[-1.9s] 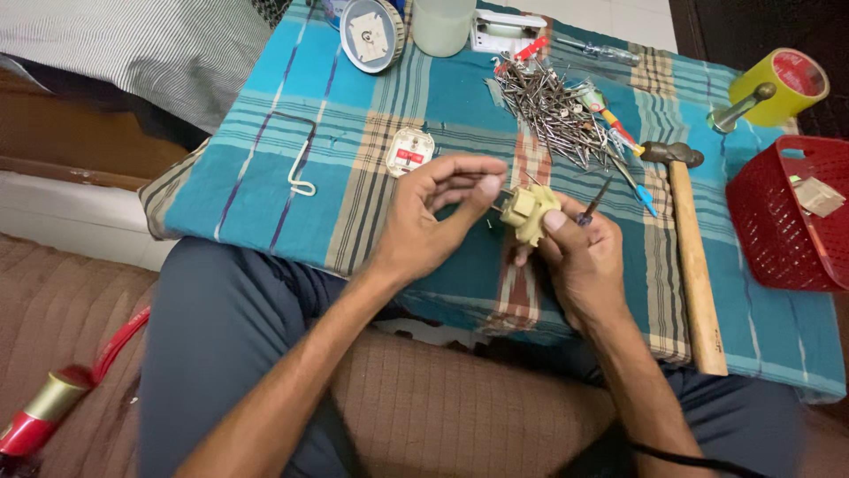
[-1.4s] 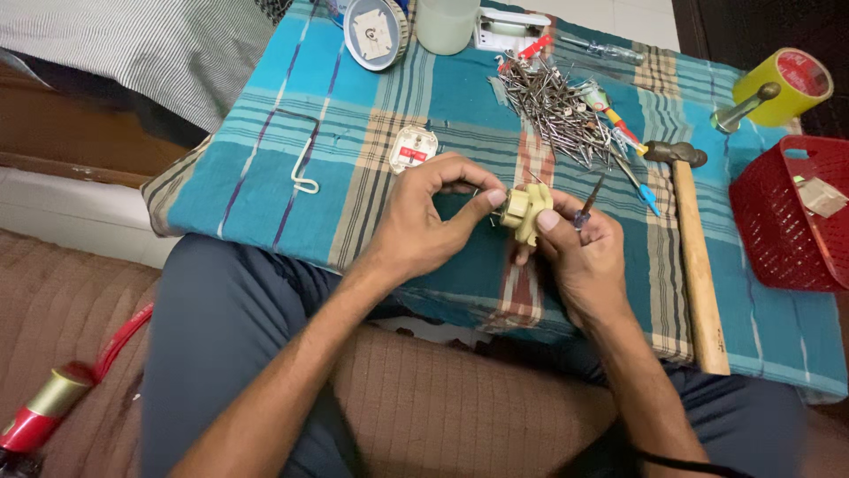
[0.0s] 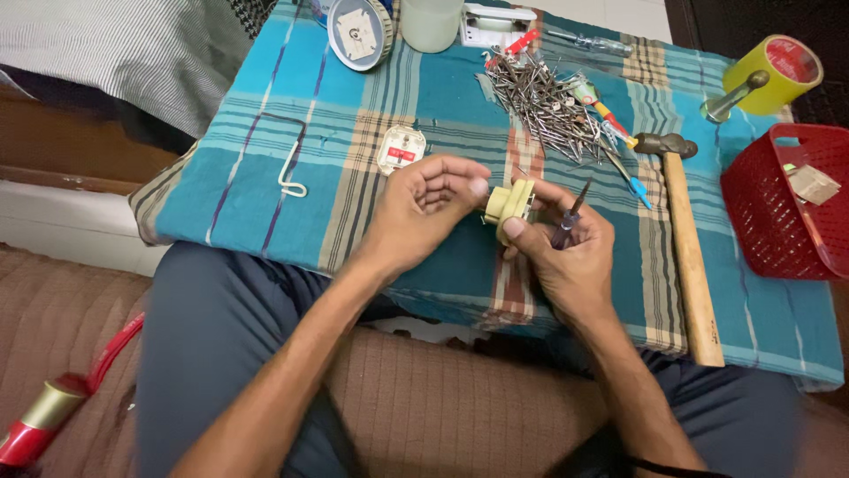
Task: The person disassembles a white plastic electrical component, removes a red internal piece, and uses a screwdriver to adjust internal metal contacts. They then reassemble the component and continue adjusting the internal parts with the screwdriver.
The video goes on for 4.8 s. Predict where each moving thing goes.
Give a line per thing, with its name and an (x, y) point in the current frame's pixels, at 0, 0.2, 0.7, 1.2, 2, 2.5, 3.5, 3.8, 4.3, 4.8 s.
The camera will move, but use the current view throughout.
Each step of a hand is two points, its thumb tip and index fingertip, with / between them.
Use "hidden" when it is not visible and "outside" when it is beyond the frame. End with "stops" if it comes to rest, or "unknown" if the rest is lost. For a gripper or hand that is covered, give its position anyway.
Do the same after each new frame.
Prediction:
cream plastic plug adapter body: (511, 207) (509, 206) (501, 199) (461, 181) (473, 195) (486, 202) (482, 202) (477, 194) (484, 199) (486, 206)
small screwdriver with dark purple handle: (570, 219) (570, 219) (557, 219) (527, 234) (524, 234) (523, 221) (534, 232) (527, 226) (534, 231) (529, 234)
left hand: (480, 192)/(485, 178) (481, 197)/(475, 172) (475, 186)/(481, 179) (440, 179)/(468, 154) (452, 192)/(469, 168) (457, 188)/(473, 174) (456, 176)/(472, 176) (449, 170)/(466, 170) (455, 177)/(467, 171) (463, 183)/(471, 177)
right hand: (509, 223)/(520, 185) (509, 222)/(518, 186) (509, 211)/(516, 173) (520, 250)/(521, 206) (519, 251)/(524, 209) (545, 273)/(537, 222) (535, 237)/(540, 226) (524, 234)/(533, 216) (528, 236)/(533, 230) (541, 225)/(523, 269)

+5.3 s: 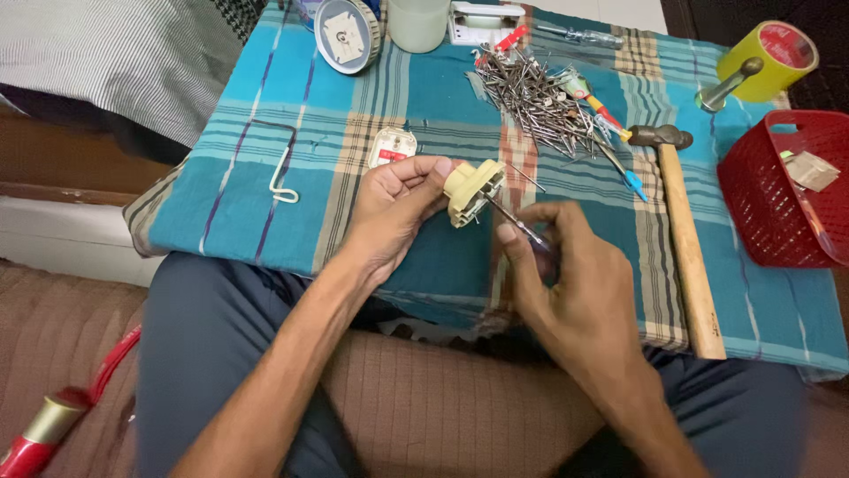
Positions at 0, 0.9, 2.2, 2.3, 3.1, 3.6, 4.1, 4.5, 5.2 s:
cream plastic plug adapter body: (471, 190) (475, 200) (496, 205) (500, 203) (494, 209) (497, 210) (500, 210) (497, 211) (491, 224)
small screwdriver with dark purple handle: (525, 232) (521, 226) (530, 210) (532, 208) (532, 211) (533, 210) (538, 211) (542, 203) (529, 213)
left hand: (445, 167)/(464, 169) (454, 174)/(464, 174) (471, 186)/(480, 179) (472, 191)/(484, 182) (469, 185)/(478, 177) (473, 190)/(472, 159) (469, 191)/(471, 164) (466, 189)/(477, 172) (469, 214)/(482, 184)
right hand: (510, 230)/(525, 227) (524, 226)/(518, 248) (478, 230)/(495, 187) (486, 227)/(500, 184) (490, 236)/(494, 188) (495, 235)/(495, 191) (485, 230)/(501, 199) (465, 236)/(522, 174) (462, 258)/(513, 173)

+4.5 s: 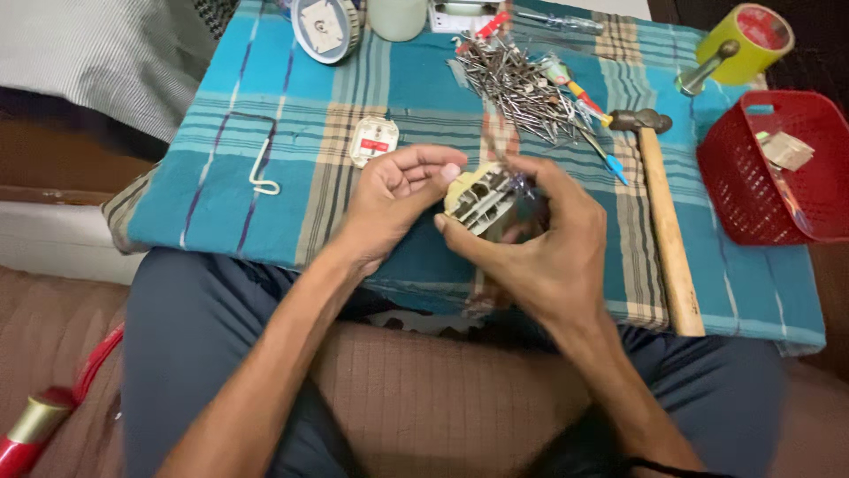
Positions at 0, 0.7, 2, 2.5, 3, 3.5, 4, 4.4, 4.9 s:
cream plastic plug adapter body: (479, 199) (473, 212) (477, 205) (475, 207) (473, 208) (482, 205) (460, 148) (445, 154) (465, 173)
small screwdriver with dark purple handle: (523, 190) (509, 199) (515, 199) (519, 201) (517, 203) (526, 199) (518, 192) (512, 208) (509, 209)
left hand: (449, 178)/(459, 162) (452, 203)/(464, 173) (466, 201)/(487, 195) (443, 234)/(486, 191) (444, 233)/(484, 195) (456, 233)/(490, 193) (435, 166)/(466, 159) (427, 174)/(455, 152) (444, 184)/(475, 170)
right hand: (447, 224)/(502, 162) (444, 245)/(492, 159) (437, 234)/(507, 160) (439, 233)/(511, 161) (437, 235)/(503, 167) (449, 230)/(505, 165) (479, 199)/(500, 152) (509, 224)/(511, 188) (506, 226)/(514, 185)

